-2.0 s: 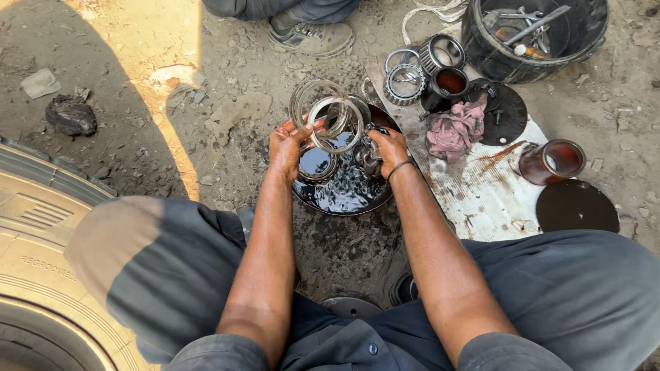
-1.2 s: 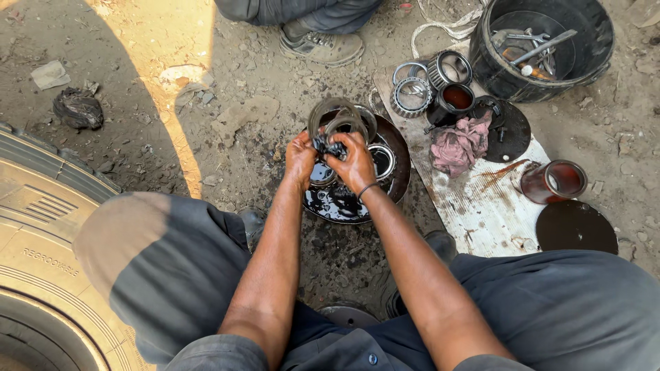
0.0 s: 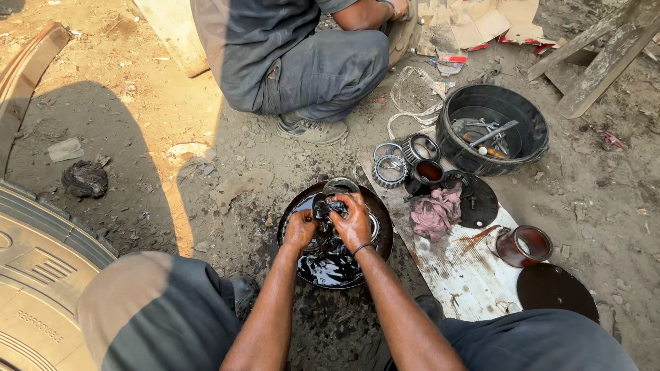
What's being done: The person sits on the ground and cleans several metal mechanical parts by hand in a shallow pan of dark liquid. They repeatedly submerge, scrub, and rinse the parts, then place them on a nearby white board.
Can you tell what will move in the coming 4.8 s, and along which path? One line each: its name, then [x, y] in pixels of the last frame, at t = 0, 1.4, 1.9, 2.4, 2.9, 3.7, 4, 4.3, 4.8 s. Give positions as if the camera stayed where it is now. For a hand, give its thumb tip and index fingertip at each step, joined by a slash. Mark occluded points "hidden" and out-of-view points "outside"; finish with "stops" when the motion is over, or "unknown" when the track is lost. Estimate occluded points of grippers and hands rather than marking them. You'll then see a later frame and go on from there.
dark oil-soaked rag: [328, 209] [320, 212] [328, 201] [315, 208] [375, 202] [339, 199] [355, 204] [342, 235] [333, 233]
thin flat metal ring: [332, 203] [331, 199] [321, 200] [326, 201] [331, 201] [330, 196] [335, 193] [333, 193] [323, 190]
thick metal lock ring: hidden hidden hidden hidden [330, 219] hidden hidden hidden [322, 199]
left hand: [319, 222]/[321, 218] [313, 220]/[315, 218] [318, 221]/[320, 214] [312, 218]/[311, 209] [320, 215]/[321, 210] [328, 209]/[329, 204] [334, 205]/[337, 200] [331, 204]/[328, 197] [304, 193]/[309, 189]
right hand: [333, 211]/[336, 198] [327, 219]/[321, 201] [334, 204]/[336, 189] [316, 216]/[316, 199] [369, 207]/[377, 197] [339, 206]/[340, 188] [350, 204]/[354, 197] [339, 208]/[338, 207] [334, 201]/[328, 202]

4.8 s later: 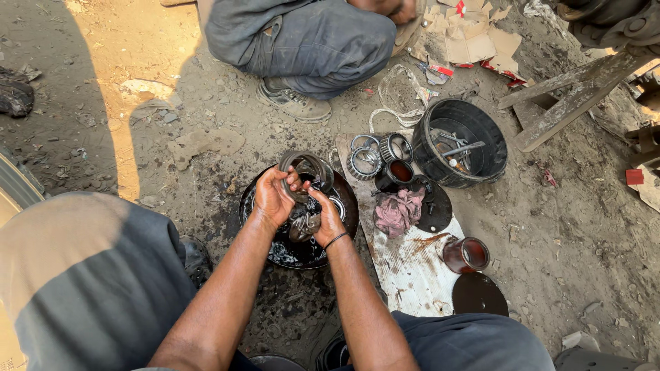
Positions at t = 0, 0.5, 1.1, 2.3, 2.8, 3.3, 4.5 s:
dark oil-soaked rag: [304, 221] [307, 185] [306, 205] [304, 183] [344, 181] [334, 182] [308, 242]
thin flat metal ring: [303, 175] [300, 181] [307, 181] hidden [321, 189] [318, 181] [313, 172]
thick metal lock ring: [300, 183] hidden hidden hidden [320, 213] [320, 213] [312, 176]
left hand: [283, 173]/[288, 171] [292, 172]/[293, 183] [290, 183]/[285, 187] [304, 193]/[303, 186] [307, 198]/[317, 188] [307, 202]/[316, 195] [304, 183]/[301, 180]
right hand: [313, 189]/[305, 188] [304, 198]/[312, 188] [299, 206]/[301, 196] [308, 197]/[305, 177] [342, 189]/[345, 175] [325, 182]/[336, 171] [295, 226]/[308, 218]

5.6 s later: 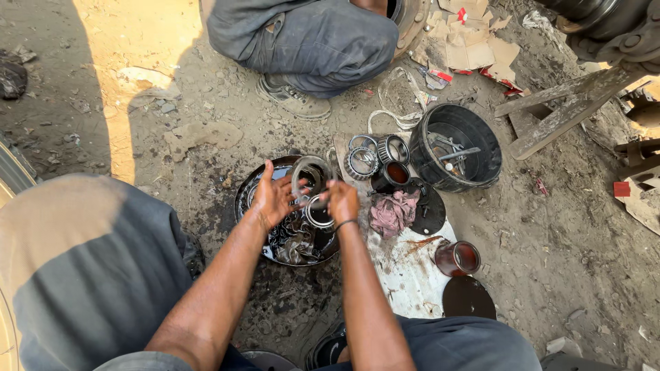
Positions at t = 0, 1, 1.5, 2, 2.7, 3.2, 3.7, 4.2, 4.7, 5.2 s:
dark oil-soaked rag: [296, 245] [296, 245] [296, 245] [296, 245] [296, 245] [296, 245] [298, 224] [315, 219] [320, 207] [304, 237]
thin flat metal ring: [310, 180] [322, 199] [420, 223] [514, 247] [478, 306] [477, 298] stops
left hand: [268, 164]/[293, 178] [298, 212]/[294, 195] [332, 233]/[332, 240] [333, 287]/[322, 276] [342, 285]/[331, 276] [340, 278]/[327, 267] [300, 243]/[289, 212] [309, 207]/[308, 207] [307, 205]/[310, 197] [288, 195]/[290, 190]
right hand: [333, 179]/[327, 184] [336, 199]/[336, 194] unknown

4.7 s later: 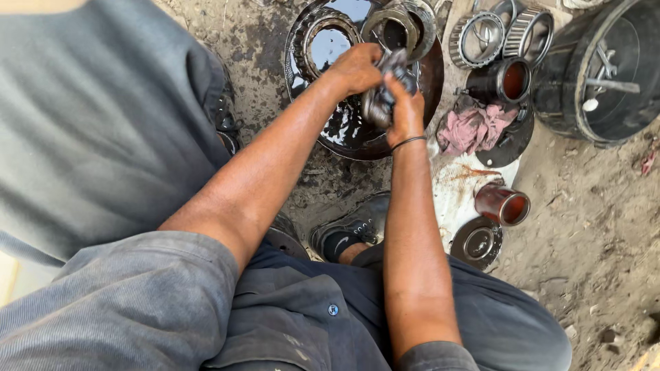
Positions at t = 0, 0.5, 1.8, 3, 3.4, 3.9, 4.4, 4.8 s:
dark oil-soaked rag: [388, 91] [349, 110] [356, 128] [342, 140] [352, 136] [427, 117] [461, 110] [460, 123]
thick metal lock ring: [390, 34] [390, 34] [376, 44] [341, 78] [349, 72] [379, 87] [404, 85] [400, 95]
left hand: [376, 81]/[382, 70] [356, 50]/[361, 44] [376, 57]/[380, 29] [358, 66]/[346, 85] [355, 46]/[350, 74] [385, 70]/[391, 83] [414, 62]/[401, 81] [415, 62]/[392, 100]
right hand: [388, 77]/[389, 76] [324, 122]/[339, 114] [338, 131]/[351, 101] [330, 147]/[336, 130] [344, 137]/[349, 117] [419, 79]/[429, 50] [444, 76]/[464, 85] [440, 86]/[450, 94]

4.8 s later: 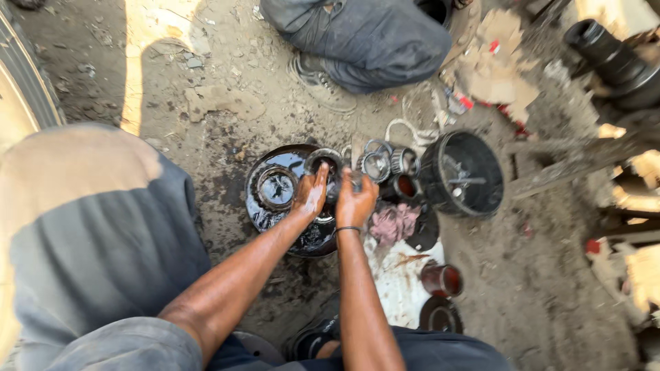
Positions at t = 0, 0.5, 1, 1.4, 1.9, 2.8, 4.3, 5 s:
dark oil-soaked rag: [354, 183] [361, 181] [368, 186] [347, 194] [368, 205] [339, 201] [309, 232] [325, 203]
thick metal lock ring: [325, 188] [333, 193] [325, 191] [335, 191] [344, 205] [327, 197] [296, 207] [314, 201]
left hand: [325, 165]/[321, 194] [326, 164]/[324, 185] [316, 164]/[317, 188] [334, 166]/[324, 190] [344, 169]/[340, 191] [330, 161]/[327, 190] [308, 179]/[302, 191] [325, 182]/[318, 180]
right hand: [343, 172]/[355, 178] [358, 169]/[370, 173] [380, 171]/[377, 170] [351, 180]/[350, 176] [388, 192]/[374, 191] [340, 193]/[352, 189] [300, 246]/[307, 231] [331, 191]/[331, 186]

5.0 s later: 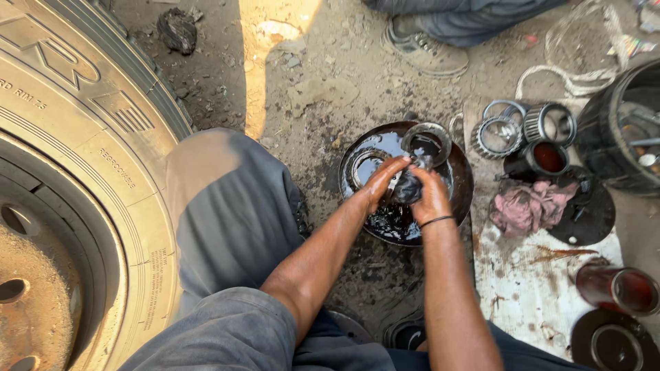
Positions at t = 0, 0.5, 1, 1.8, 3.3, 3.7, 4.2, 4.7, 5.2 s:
dark oil-soaked rag: [408, 183] [378, 196] [386, 162] [398, 163] [379, 210] [402, 172] [401, 179] [368, 224] [374, 200]
thick metal lock ring: [395, 182] [366, 189] [378, 178] [387, 173] [364, 172] [384, 184] [383, 189] [361, 177] [359, 178]
left hand: [404, 161]/[401, 159] [377, 156]/[384, 171] [379, 144]/[403, 165] [405, 159]/[397, 143] [371, 145]/[377, 151] [400, 159]/[405, 172] [393, 160]/[399, 172] [366, 152]/[372, 162] [372, 158]/[373, 157]
right hand: [414, 170]/[415, 165] [379, 203]/[382, 185] [385, 173]/[388, 151] [395, 171]/[389, 172] [374, 199]/[374, 194] [387, 176]/[401, 167] [396, 184]/[405, 186] [368, 233]/[373, 217] [381, 186]/[380, 183]

